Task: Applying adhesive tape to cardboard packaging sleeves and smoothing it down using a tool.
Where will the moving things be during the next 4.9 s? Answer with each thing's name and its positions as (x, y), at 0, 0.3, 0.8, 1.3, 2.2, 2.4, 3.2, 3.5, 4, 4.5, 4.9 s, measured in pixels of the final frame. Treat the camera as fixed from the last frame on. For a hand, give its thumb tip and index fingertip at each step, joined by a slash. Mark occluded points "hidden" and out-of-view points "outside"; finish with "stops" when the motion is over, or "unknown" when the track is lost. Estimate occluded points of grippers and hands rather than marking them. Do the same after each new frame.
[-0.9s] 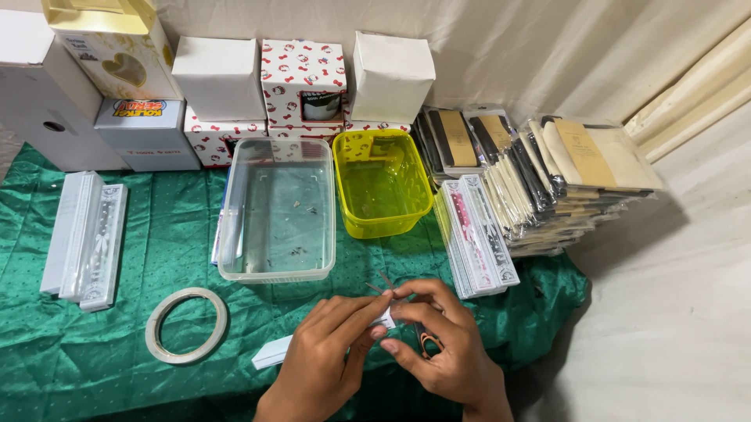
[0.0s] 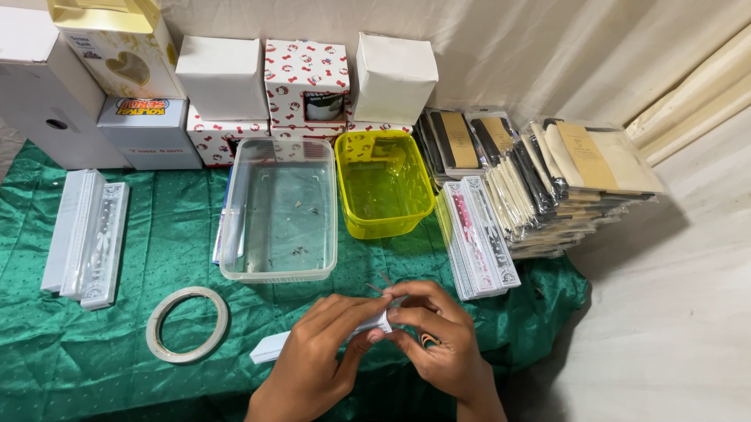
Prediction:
long narrow white cardboard sleeve: (325, 333) (320, 330) (319, 328) (315, 323) (332, 333) (315, 342) (315, 336) (318, 324) (318, 320) stops
left hand: (380, 331)/(388, 304) (382, 335)/(390, 305) (378, 332)/(377, 294) (377, 327)/(375, 293) (381, 331)/(388, 310) (378, 325)/(378, 320) (399, 339)/(377, 313) (396, 338)/(379, 315) (395, 323)/(387, 298) (385, 309)/(381, 288) (232, 332)/(193, 321)
right hand: (382, 330)/(383, 319) (387, 324)/(389, 323) (390, 328)/(396, 308) (393, 330)/(395, 314) (398, 322)/(398, 314) (393, 322)/(392, 314) (386, 323)/(388, 315) (387, 325)/(387, 319) (396, 313)/(386, 310) (393, 304)/(392, 287) (391, 302)/(393, 288)

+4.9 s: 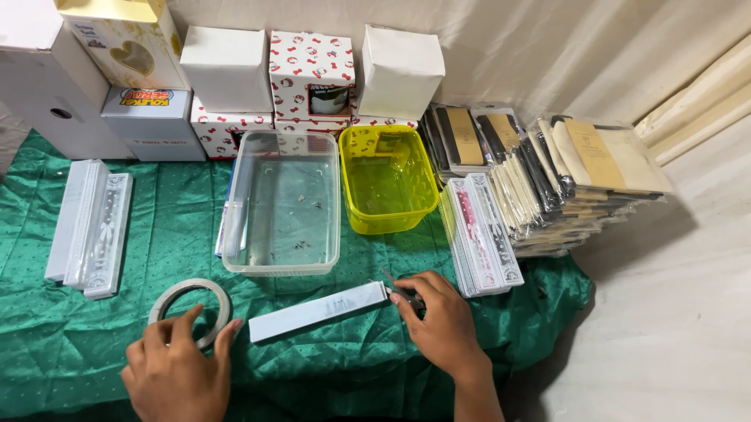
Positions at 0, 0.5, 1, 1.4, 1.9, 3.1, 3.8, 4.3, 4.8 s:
roll of white adhesive tape: (190, 315) (309, 329) (376, 320) (361, 295) (385, 314) (381, 323) (381, 323) (389, 331) (375, 319)
left hand: (235, 324)/(197, 312) (298, 345)/(304, 340) (349, 330)/(348, 297) (327, 294)/(318, 261) (347, 311)/(365, 306) (348, 312)/(351, 296) (349, 312)/(350, 296) (378, 328)/(364, 316) (348, 318)/(343, 295)
right hand: (394, 298)/(396, 284) (367, 333)/(364, 292) (396, 325)/(402, 297) (402, 327)/(406, 281) (414, 319)/(414, 299) (394, 333)/(405, 311) (398, 334)/(411, 318) (390, 336)/(383, 321) (406, 327)/(411, 313)

